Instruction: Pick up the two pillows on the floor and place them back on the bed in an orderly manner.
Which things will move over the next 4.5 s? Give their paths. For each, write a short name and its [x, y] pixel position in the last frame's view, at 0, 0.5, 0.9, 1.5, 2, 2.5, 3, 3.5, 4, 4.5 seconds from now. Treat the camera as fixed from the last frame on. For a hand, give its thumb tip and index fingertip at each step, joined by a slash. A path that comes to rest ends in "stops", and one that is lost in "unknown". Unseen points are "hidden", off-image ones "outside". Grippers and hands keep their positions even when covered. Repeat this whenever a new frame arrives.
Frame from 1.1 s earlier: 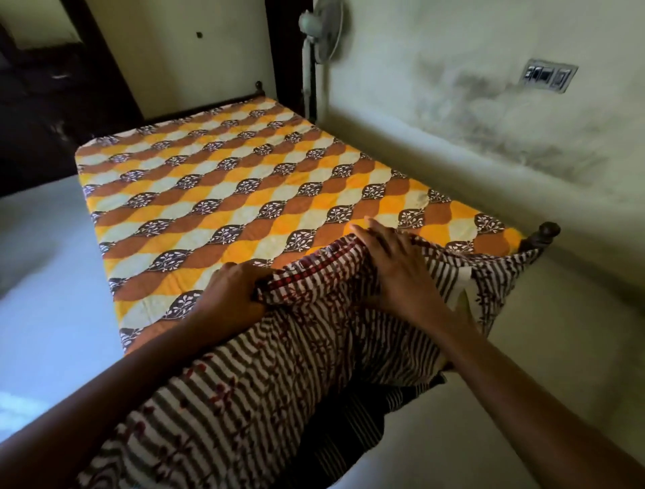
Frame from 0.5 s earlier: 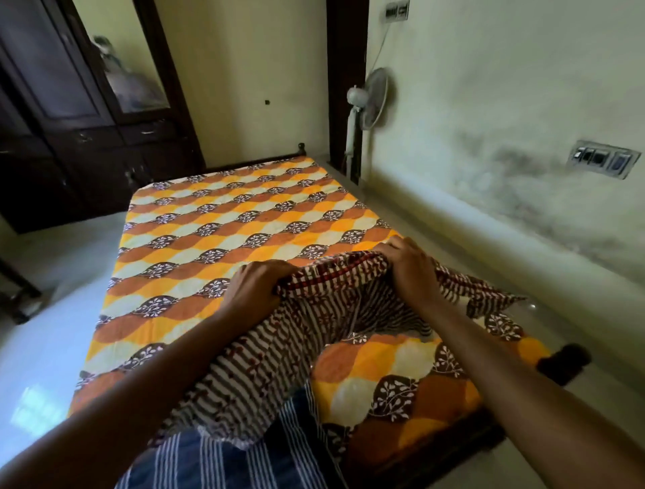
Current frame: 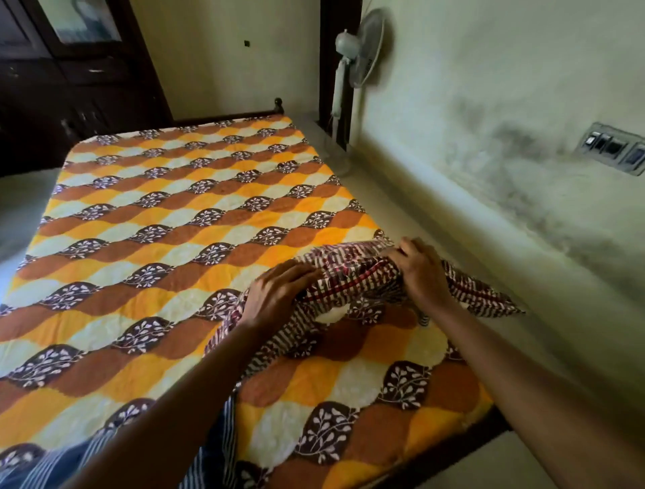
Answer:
maroon and white floral striped pillow: [343, 287] [360, 354] [357, 361] [385, 392] [394, 403] [394, 402] [382, 418] [377, 406] stops
left hand: [302, 291]/[316, 274] [352, 434]/[337, 387] [311, 415]/[317, 428] outside outside [264, 435]/[259, 457] [234, 464]/[238, 465] [289, 377]/[270, 365] [296, 369]/[278, 357] [367, 444]/[340, 417]
right hand: [404, 259]/[391, 254] [439, 391]/[406, 363] [442, 373]/[405, 360] [491, 419]/[453, 421] [445, 422]/[422, 396] [337, 387]/[335, 370] [246, 411]/[243, 409] [286, 370]/[283, 352] [385, 323]/[389, 309] [429, 400]/[420, 372]

